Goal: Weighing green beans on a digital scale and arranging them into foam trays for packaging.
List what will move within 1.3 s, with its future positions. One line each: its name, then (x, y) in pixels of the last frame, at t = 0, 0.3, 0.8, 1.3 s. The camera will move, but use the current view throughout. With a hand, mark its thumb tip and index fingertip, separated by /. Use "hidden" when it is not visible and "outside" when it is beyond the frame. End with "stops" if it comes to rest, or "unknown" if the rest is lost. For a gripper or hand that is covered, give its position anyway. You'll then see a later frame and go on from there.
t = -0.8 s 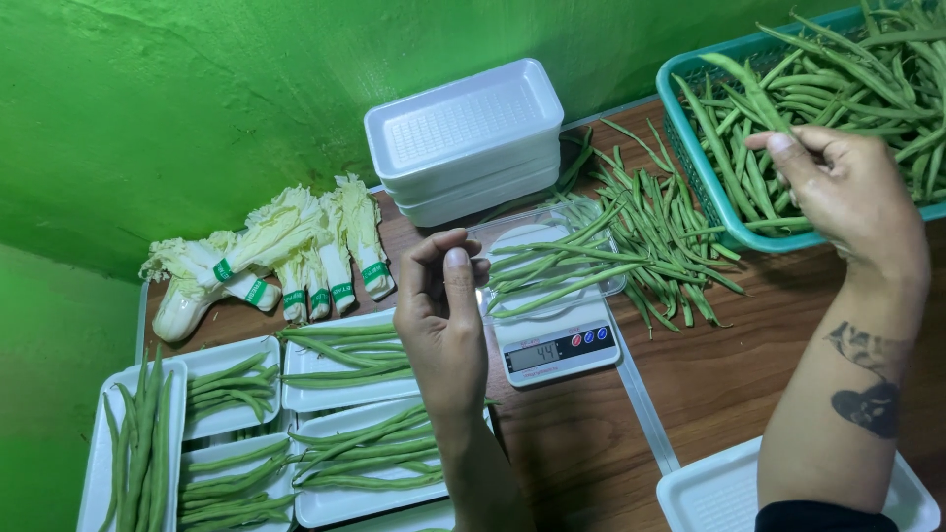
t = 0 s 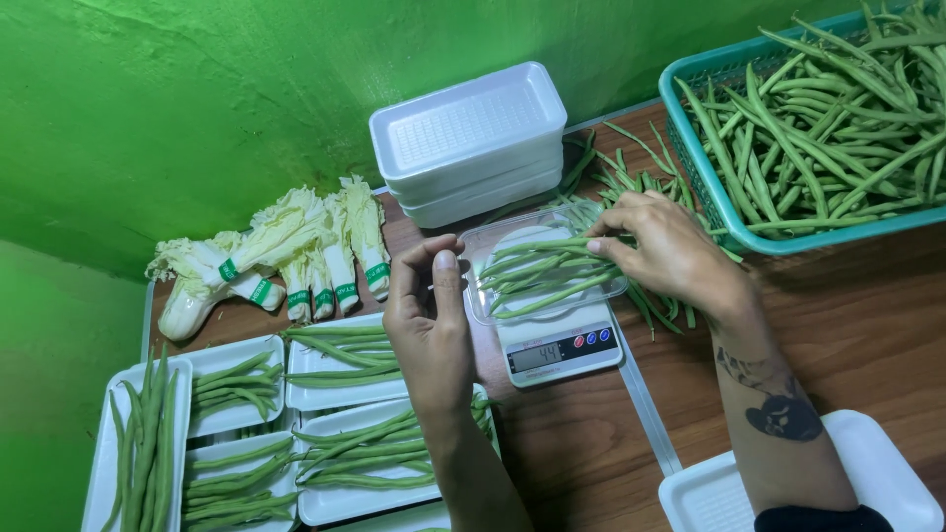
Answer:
left hand: (443, 253)/(453, 240) (439, 257)/(449, 243) (442, 257)/(453, 243) (396, 263)/(376, 235)
right hand: (595, 244)/(594, 235) (647, 195)/(644, 169) (682, 177)/(680, 161) (535, 176)/(521, 151)

